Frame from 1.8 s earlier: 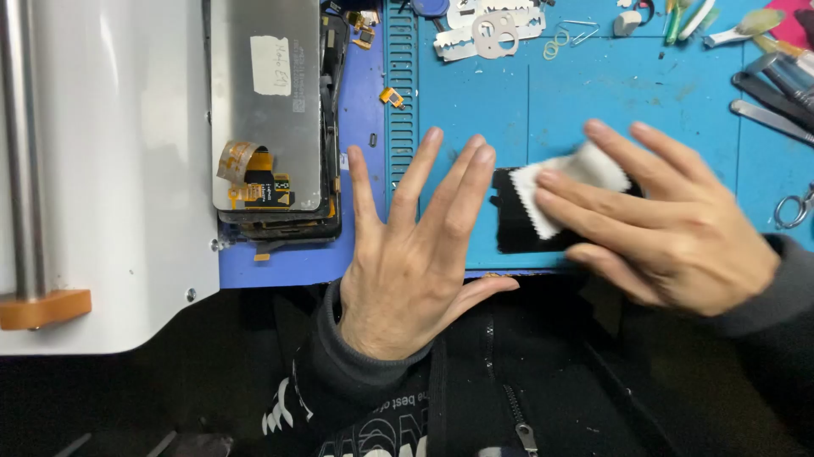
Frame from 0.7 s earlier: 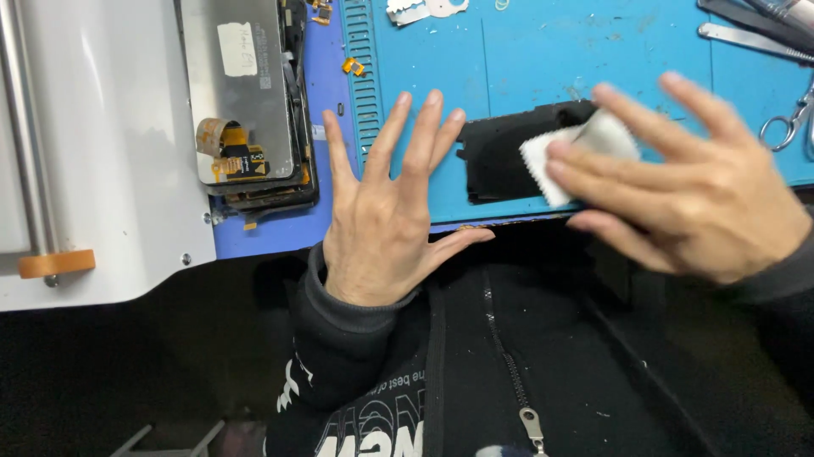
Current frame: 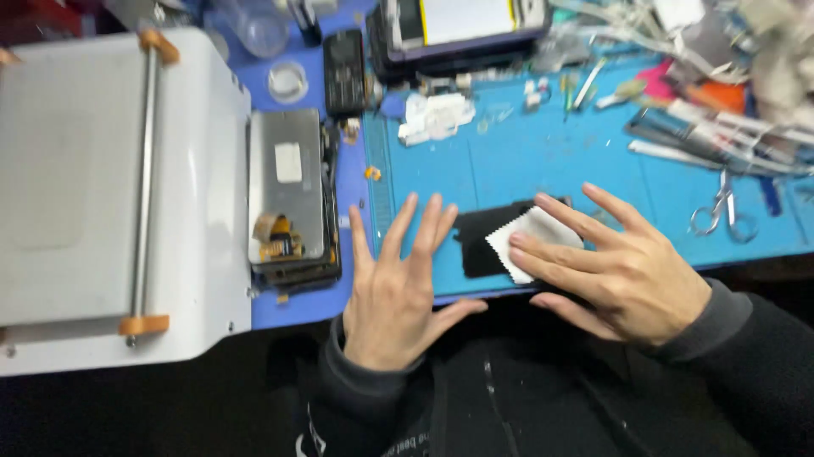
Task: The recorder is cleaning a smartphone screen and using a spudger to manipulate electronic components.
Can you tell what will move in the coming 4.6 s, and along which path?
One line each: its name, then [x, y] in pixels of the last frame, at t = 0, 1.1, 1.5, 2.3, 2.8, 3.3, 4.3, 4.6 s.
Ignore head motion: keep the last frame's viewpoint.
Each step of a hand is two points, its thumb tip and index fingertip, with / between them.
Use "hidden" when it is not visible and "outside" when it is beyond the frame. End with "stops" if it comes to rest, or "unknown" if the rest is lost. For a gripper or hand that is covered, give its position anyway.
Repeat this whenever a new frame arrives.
white cleaning cloth with zigzag edges: [532, 242] [571, 238] [487, 253] [579, 244] [565, 237] [570, 229] [548, 210] [550, 240]
right hand: [542, 297]/[514, 252] [589, 305]/[565, 248] [508, 314]/[482, 265] [599, 311]/[571, 259] [579, 310]/[558, 252] [583, 302]/[563, 241] [566, 271]/[541, 218] [576, 293]/[550, 258]

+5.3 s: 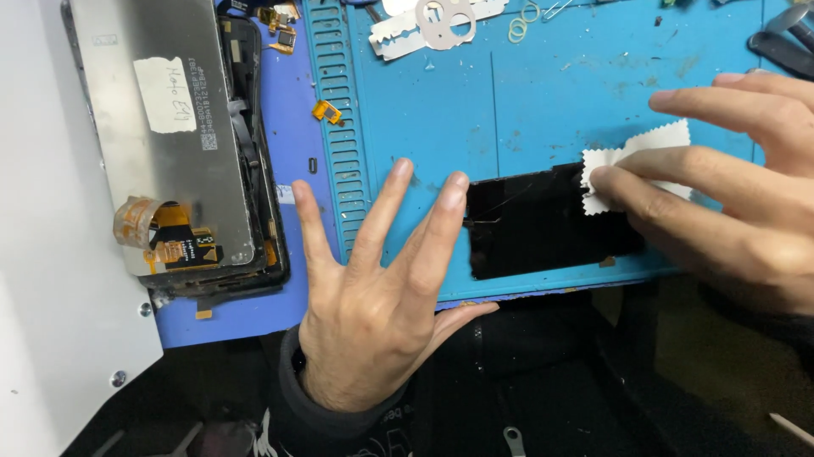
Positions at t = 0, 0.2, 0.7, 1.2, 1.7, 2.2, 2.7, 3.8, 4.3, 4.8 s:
white cleaning cloth with zigzag edges: [633, 166] [624, 166] [623, 158] [637, 160] [644, 157] [636, 158] [631, 151] [625, 169] [555, 170] [542, 189]
left hand: [499, 312]/[450, 197] [496, 313]/[450, 199] [500, 320]/[451, 201] [501, 322]/[456, 202] [496, 325]/[452, 204] [496, 323]/[455, 205] [497, 326]/[456, 207] [494, 328]/[449, 214] [490, 324]/[448, 206] [490, 321]/[435, 203]
right hand: [641, 207]/[602, 175] [646, 208]/[587, 165] [655, 202]/[584, 170] [668, 207]/[606, 174] [673, 208]/[593, 173] [683, 202]/[603, 172] [679, 205]/[594, 163] [667, 227]/[596, 185] [575, 209]/[514, 181] [561, 217]/[509, 195]

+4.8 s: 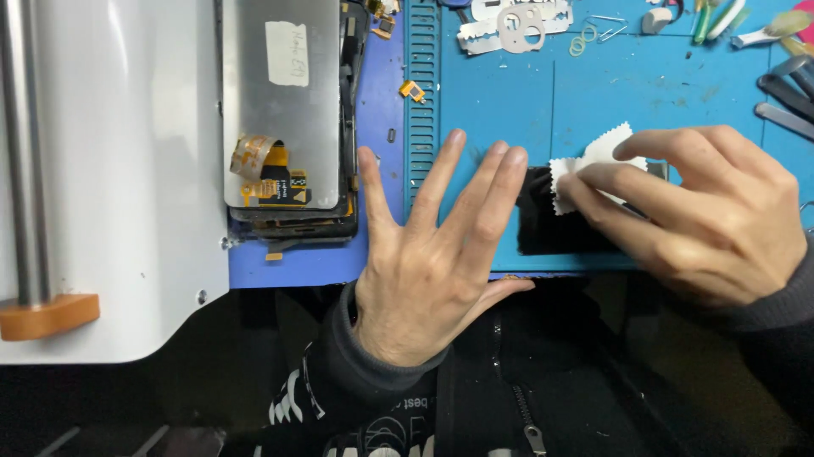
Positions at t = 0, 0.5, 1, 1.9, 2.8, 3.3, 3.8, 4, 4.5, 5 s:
white cleaning cloth with zigzag edges: [598, 168] [581, 184] [654, 220] [618, 234] [682, 251] [685, 265] [646, 253] [674, 256] [661, 258] [654, 257]
left hand: [530, 294]/[515, 159] [531, 298]/[526, 169] [529, 305]/[518, 183] [529, 295]/[552, 183] [541, 293]/[560, 183] stops
right hand: [611, 196]/[568, 170] [600, 235]/[547, 198] [658, 265]/[627, 232] [588, 306]/[577, 249] [682, 293]/[665, 261] [679, 277]/[652, 253] [644, 282]/[614, 258] [677, 280]/[642, 266] [667, 284]/[631, 267] [648, 280]/[621, 265]

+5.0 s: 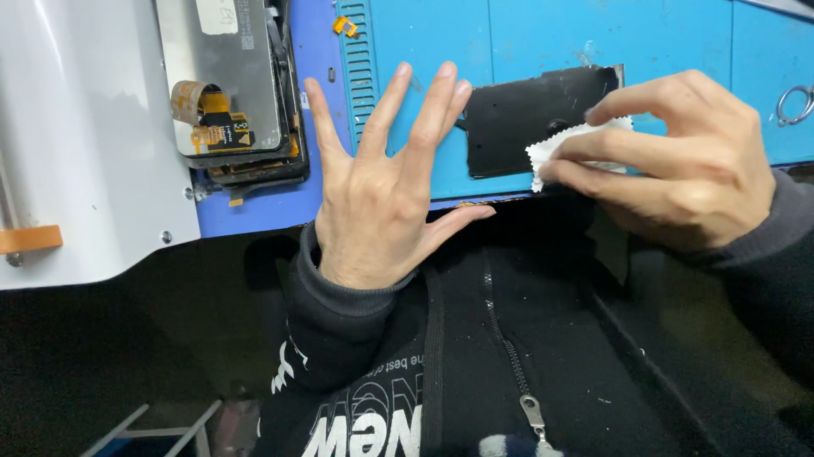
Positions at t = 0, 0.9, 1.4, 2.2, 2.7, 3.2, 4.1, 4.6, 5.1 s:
white cleaning cloth with zigzag edges: [579, 150] [594, 151] [624, 146] [600, 156] [581, 158] [565, 159] [569, 163] [676, 120] [785, 91]
left hand: [484, 214]/[465, 90] [484, 217]/[464, 92] [487, 218]/[462, 89] [487, 221]/[462, 94] [487, 218]/[461, 95] [486, 220]/[460, 100] [486, 223]/[458, 97] [488, 223]/[460, 100] [495, 226]/[461, 101]
right hand: [580, 175]/[549, 163] [609, 175]/[569, 161] [638, 177]/[613, 157] [620, 179]/[614, 149] [619, 170]/[583, 159] [598, 183]/[558, 164] [611, 184]/[571, 161] [691, 155]/[678, 131] [793, 114]/[771, 112]

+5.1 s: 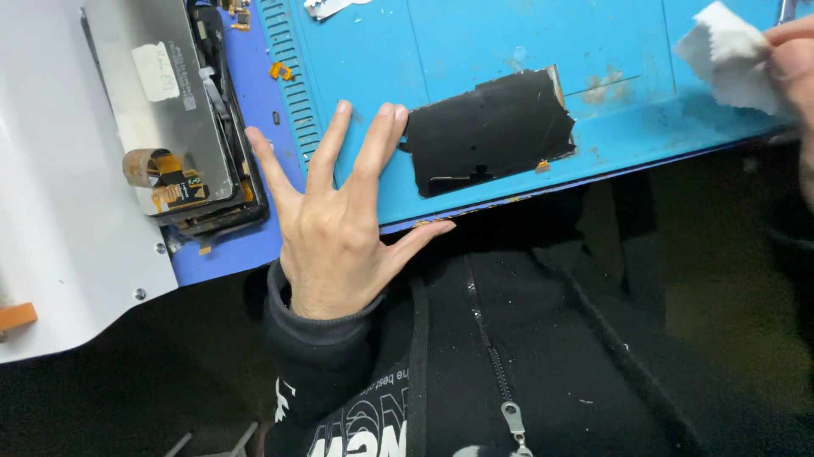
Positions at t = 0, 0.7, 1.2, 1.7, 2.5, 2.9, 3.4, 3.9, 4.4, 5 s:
white cleaning cloth with zigzag edges: [734, 57] [534, 144] [512, 84] [544, 165] [516, 124] [472, 128] [477, 145] [540, 143] [531, 179] [615, 185]
right hand: [744, 80]/[725, 79] [572, 206]/[529, 160] [538, 154]/[519, 92] [572, 204]/[550, 161] [521, 247]/[509, 130] [488, 212]/[480, 104] [493, 222]/[465, 128] [542, 227]/[526, 132] [540, 237]/[518, 167] [648, 177]/[643, 154]

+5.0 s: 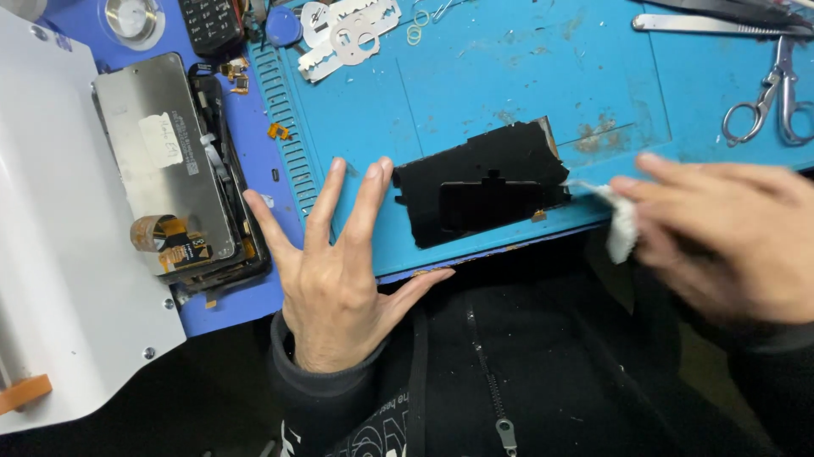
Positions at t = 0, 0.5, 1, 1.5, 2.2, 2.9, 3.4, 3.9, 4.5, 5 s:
white cleaning cloth with zigzag edges: [616, 216] [669, 139] [759, 11] outside outside outside outside hidden hidden hidden
black phone screen panel with silver back: [480, 183] [480, 183] [480, 183] [480, 183] [480, 183] [480, 183] [480, 183] [480, 183] [442, 213] [442, 206]
left hand: [455, 283]/[375, 176] [457, 281]/[378, 172] [464, 279]/[381, 170] [457, 260]/[372, 146] [447, 276]/[351, 152] [439, 280]/[337, 160] [431, 264]/[350, 161] [419, 250]/[360, 144] [374, 283]/[379, 265] [388, 274]/[352, 243]

